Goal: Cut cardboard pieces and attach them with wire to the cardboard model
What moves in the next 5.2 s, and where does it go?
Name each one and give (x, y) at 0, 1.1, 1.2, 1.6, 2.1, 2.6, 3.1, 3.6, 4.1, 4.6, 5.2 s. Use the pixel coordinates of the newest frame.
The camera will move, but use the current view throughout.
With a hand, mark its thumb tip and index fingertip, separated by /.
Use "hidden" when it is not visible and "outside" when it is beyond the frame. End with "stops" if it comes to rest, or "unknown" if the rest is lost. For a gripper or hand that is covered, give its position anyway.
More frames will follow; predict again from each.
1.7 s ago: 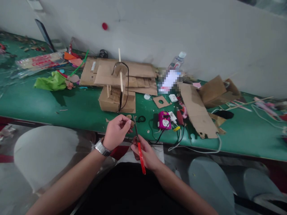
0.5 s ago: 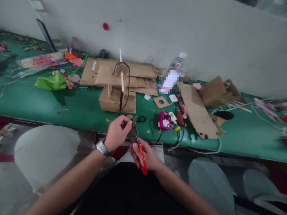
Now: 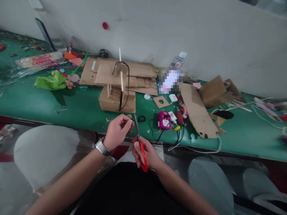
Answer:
right hand: (134, 141)/(133, 145) (132, 144)/(134, 143) (131, 145)/(134, 143) (135, 140)/(136, 144) (135, 139)/(135, 145) (134, 141)/(136, 144) (128, 146)/(133, 143) (136, 141)/(134, 142) stops

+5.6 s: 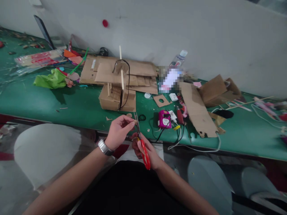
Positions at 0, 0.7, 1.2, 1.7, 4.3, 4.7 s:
right hand: (137, 140)/(132, 140) (138, 140)/(133, 141) (137, 141)/(134, 142) (137, 141)/(134, 145) (138, 139)/(138, 141) (134, 138)/(137, 137)

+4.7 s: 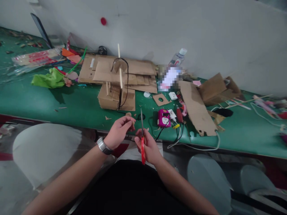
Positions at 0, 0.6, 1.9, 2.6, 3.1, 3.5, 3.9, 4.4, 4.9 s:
red and yellow handled scissors: (143, 135) (150, 128) (142, 139) (142, 139) (142, 137) (146, 127) (147, 121) (148, 115) (148, 118)
small trimmed cardboard piece: (133, 123) (138, 127) (135, 122) (135, 122) (135, 122) (133, 119) (124, 111) (125, 115) (127, 113)
left hand: (134, 121)/(135, 121) (139, 127)/(135, 126) (134, 121)/(134, 120) (134, 122)/(134, 121) (135, 122)/(134, 121) (133, 118)/(132, 117) (125, 111)/(122, 107) (124, 116)/(127, 114) (127, 118)/(129, 111)
right hand: (134, 137)/(137, 136) (140, 128)/(144, 130) (134, 141)/(137, 142) (133, 140)/(138, 143) (134, 138)/(137, 141) (140, 131)/(143, 123) (146, 123)/(146, 114) (149, 118)/(149, 109) (149, 117)/(148, 111)

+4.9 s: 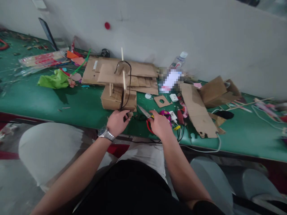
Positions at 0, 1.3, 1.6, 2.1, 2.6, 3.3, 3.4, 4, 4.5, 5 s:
small trimmed cardboard piece: (129, 114) hidden hidden (133, 114) (132, 114) (131, 116) (131, 116) (135, 119) (138, 119) (136, 121)
black wire: (130, 79) (127, 92) (131, 91) (128, 94) (127, 95) stops
left hand: (129, 119)/(131, 112) (137, 117)/(138, 118) (136, 117)/(138, 119) (133, 112)/(132, 114) (133, 112)/(129, 112) (130, 114)/(130, 115) (130, 115)/(130, 115) (132, 118)/(135, 117) (139, 120)/(139, 117) (139, 122)/(137, 115)
right hand: (150, 118)/(150, 112) (143, 117)/(141, 117) (146, 116)/(143, 115) (150, 120)/(147, 115) (158, 114)/(157, 113) (148, 116)/(150, 123) (148, 116)/(147, 119) (156, 112)/(152, 111) (146, 117)/(141, 114) (139, 123)/(134, 119)

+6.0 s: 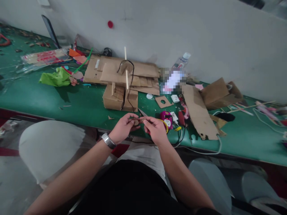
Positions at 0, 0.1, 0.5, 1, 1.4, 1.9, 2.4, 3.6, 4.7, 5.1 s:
small trimmed cardboard piece: (138, 120) (138, 120) (139, 121) (141, 121) (141, 121) (139, 122) (140, 122) (144, 125) (134, 121) (132, 121)
left hand: (136, 121)/(137, 118) (137, 122)/(138, 118) (141, 125)/(142, 116) (142, 124)/(144, 118) (142, 124)/(143, 119) (142, 125)/(138, 121) (141, 123)/(138, 122) (142, 127)/(142, 128) (132, 125)/(132, 122) (129, 122)/(131, 118)
right hand: (143, 120)/(140, 119) (142, 120)/(140, 118) (142, 121)/(140, 118) (145, 120)/(141, 117) (144, 121)/(141, 119) (142, 126)/(139, 119) (144, 125)/(140, 120) (147, 126)/(144, 124) (135, 123)/(134, 121) (137, 121)/(138, 121)

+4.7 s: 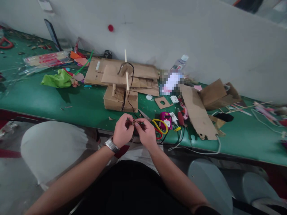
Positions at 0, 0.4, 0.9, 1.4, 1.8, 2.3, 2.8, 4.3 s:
small trimmed cardboard piece: (134, 122) (132, 122) (141, 123) (139, 124) (140, 125) (141, 124) (139, 122) (139, 125)
left hand: (132, 125)/(132, 122) (129, 123)/(131, 119) (140, 123)/(140, 123) (138, 123)/(138, 125) (138, 122)/(138, 124) (139, 123)/(139, 124) (140, 122)/(139, 123) (142, 128)/(136, 122)
right hand: (135, 124)/(134, 122) (136, 122)/(138, 122) (142, 124)/(142, 124) (139, 125)/(141, 124) (138, 126)/(137, 128) (138, 127)/(136, 127) (142, 125)/(138, 117) (142, 130)/(138, 123)

